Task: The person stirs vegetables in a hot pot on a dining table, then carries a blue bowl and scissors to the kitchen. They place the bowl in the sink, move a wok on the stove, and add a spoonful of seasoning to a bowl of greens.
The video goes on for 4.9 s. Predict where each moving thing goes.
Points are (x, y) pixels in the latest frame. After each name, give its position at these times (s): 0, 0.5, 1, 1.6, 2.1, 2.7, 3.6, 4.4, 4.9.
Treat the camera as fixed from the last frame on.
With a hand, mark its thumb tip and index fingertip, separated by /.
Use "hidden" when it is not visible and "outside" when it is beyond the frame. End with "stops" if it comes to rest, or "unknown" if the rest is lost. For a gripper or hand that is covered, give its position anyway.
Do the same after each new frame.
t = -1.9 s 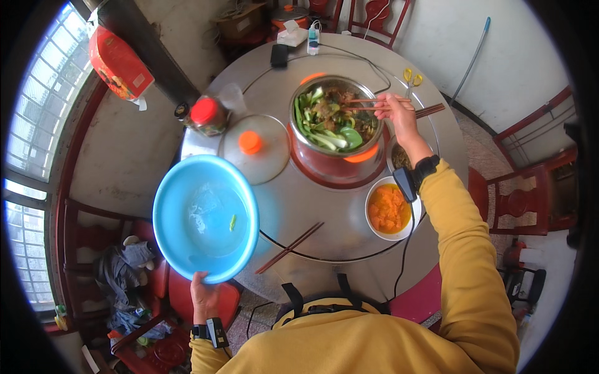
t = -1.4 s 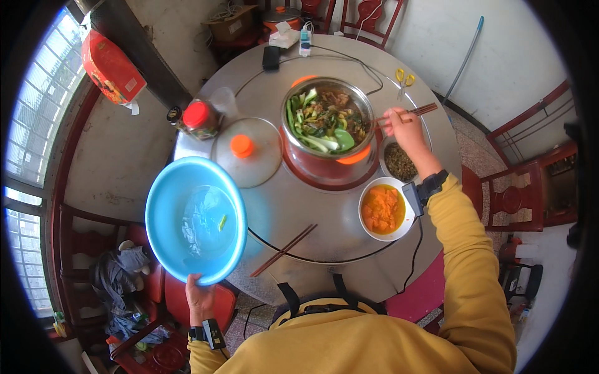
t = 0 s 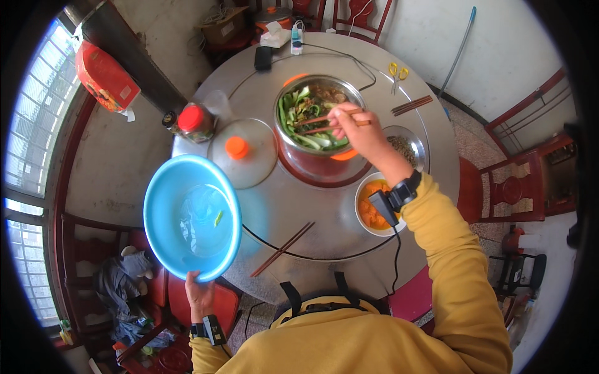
light blue plastic basin: (193, 218) (190, 220) (183, 225) (180, 226) (184, 232) (185, 229) (195, 227) (190, 228) (191, 224)
pair of brown wooden chopsticks: (331, 122) (322, 135) (322, 135) (365, 118) (369, 102) (359, 97) (319, 143) (385, 107) (383, 132)
leafy green vegetables: (310, 118) (316, 110) (321, 107) (317, 115) (319, 112) (318, 121) (320, 118) (321, 117) (316, 117)
left hand: (196, 270)/(197, 262) (195, 271)/(198, 265) (191, 275)/(192, 268) (190, 276)/(192, 270) (192, 283)/(192, 273) (193, 281)/(192, 272) (200, 277)/(201, 270) (196, 277)/(197, 270) (196, 274)/(196, 266)
right hand: (339, 112)/(332, 119) (332, 147)/(329, 143) (322, 148)/(322, 146) (365, 111)/(359, 114) (388, 95)/(379, 97) (373, 84)/(364, 90) (327, 156)/(324, 155) (395, 91)/(389, 100) (390, 122)/(383, 129)

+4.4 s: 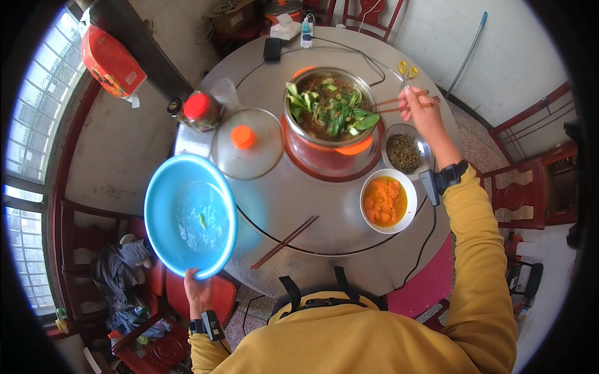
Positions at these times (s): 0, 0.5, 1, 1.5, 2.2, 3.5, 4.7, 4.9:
pair of brown wooden chopsticks: (395, 104) (392, 128) (363, 134) (357, 127) (368, 136) (340, 139) (372, 138) (381, 119)
right hand: (406, 89)/(400, 98) (400, 119)/(392, 126) (363, 135)/(363, 135) (361, 135)/(358, 132) (370, 131)/(367, 132) (342, 135)/(337, 134) (371, 133)/(366, 132) (385, 116)/(379, 116)

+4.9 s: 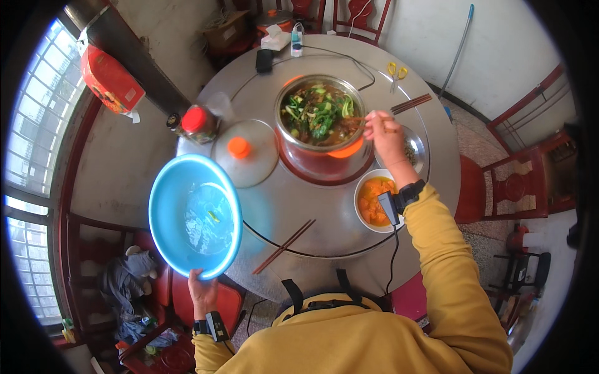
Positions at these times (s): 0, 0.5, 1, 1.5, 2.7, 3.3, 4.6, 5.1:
pair of brown wooden chopsticks: (370, 121) (363, 135) (372, 107) (368, 123) (334, 122) (344, 105) (333, 142) (359, 139)
leafy green vegetables: (317, 114) (317, 114) (320, 116) (317, 115) (314, 113) (316, 119) (321, 117) (330, 115)
left hand: (199, 268)/(201, 261) (200, 267)/(202, 262) (199, 271)/(199, 265) (200, 272)/(200, 263) (201, 272)/(202, 266) (202, 274)/(203, 268) (203, 267)/(204, 261) (202, 256)/(215, 247)
right hand: (373, 117)/(367, 118) (362, 126)/(357, 126) (376, 99)/(371, 100) (371, 118)/(366, 120) (334, 111)/(328, 115) (346, 96)/(342, 98) (340, 134)/(333, 137) (354, 134)/(348, 141)

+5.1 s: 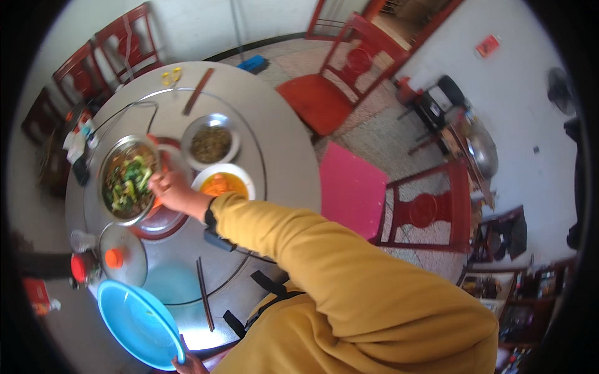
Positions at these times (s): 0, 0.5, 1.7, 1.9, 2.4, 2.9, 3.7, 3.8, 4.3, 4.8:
light blue plastic basin: (140, 324) (137, 313) (175, 342) (174, 340) (188, 327) (218, 304) (424, 243) (435, 238) (467, 220) (488, 196)
pair of brown wooden chopsticks: (157, 178) (151, 164) (220, 221) (232, 221) (323, 217) (380, 251) (455, 270) (459, 260) (472, 229) (467, 174)
left hand: (178, 352)/(179, 337) (170, 333)/(173, 320) (217, 367)/(212, 356) (216, 366)/(211, 356) (224, 359)/(219, 353) (241, 349)/(236, 338) (418, 300)/(407, 284) (433, 293)/(421, 277) (469, 263)/(459, 256) (496, 231)/(488, 227)
right hand: (149, 179)/(152, 187) (147, 170)/(152, 176) (230, 193)/(229, 207) (251, 191)/(246, 202) (349, 198)/(341, 204) (394, 242)/(386, 247) (463, 269)/(459, 269) (466, 259)/(462, 259) (480, 226)/(477, 227) (471, 171)/(468, 173)

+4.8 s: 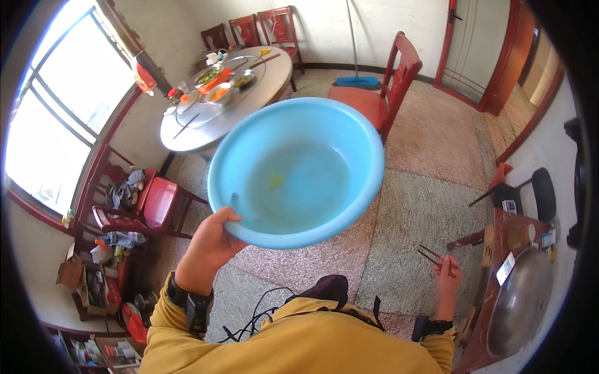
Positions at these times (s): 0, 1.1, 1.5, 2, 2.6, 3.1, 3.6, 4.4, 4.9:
light blue plastic basin: (296, 173) (377, 69) (361, 68) (377, 56) (390, 43) (382, 31) (348, 40) (298, 59) (297, 54)
pair of brown wooden chopsticks: (437, 259) (470, 111) (475, 97) (425, 56) (379, 36) (336, 34) (310, 38) (247, 36) (236, 36)
left hand: (239, 216)/(247, 203) (381, 90)/(376, 92) (377, 84)/(370, 87) (410, 60)/(399, 70) (422, 42)/(413, 53) (406, 24)/(400, 36) (370, 29)/(369, 42) (317, 45)/(316, 54) (310, 38)/(313, 50)
right hand: (448, 260)/(443, 261) (475, 105)/(473, 110) (476, 90)/(476, 94) (423, 52)/(423, 54) (376, 33)/(377, 35) (332, 32)/(334, 34) (306, 36)/(308, 38) (248, 33)/(248, 35) (237, 34)/(236, 35)

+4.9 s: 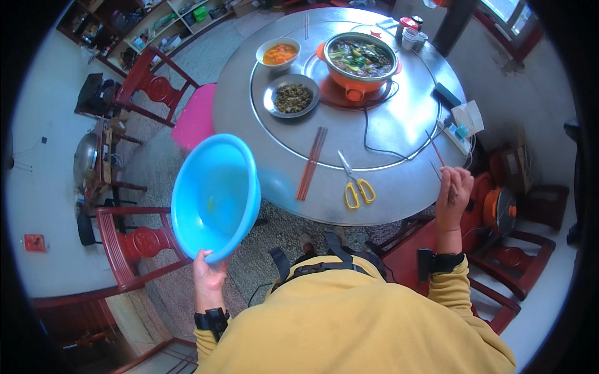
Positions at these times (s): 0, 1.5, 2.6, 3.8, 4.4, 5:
light blue plastic basin: (215, 198) (185, 178) (195, 186) (163, 200) (158, 208) (165, 217)
pair of brown wooden chopsticks: (444, 168) hidden hidden (327, 162) (284, 123) (251, 96)
pair of dark red chopsticks: (314, 164) (338, 166) (409, 181) (431, 168) stops
pair of dark red chopsticks: (309, 164) (309, 164) (309, 164) (323, 164) (307, 147) (257, 118)
left hand: (210, 250)/(216, 238) (175, 225)/(180, 219) (186, 233)/(192, 223) (159, 241)/(162, 235) (158, 247)/(162, 241) (165, 254)/(169, 250)
right hand: (447, 174)/(448, 171) (333, 178)/(339, 176) (405, 194)/(413, 190) (319, 169)/(334, 169) (293, 140)/(299, 145) (252, 92)/(251, 95)

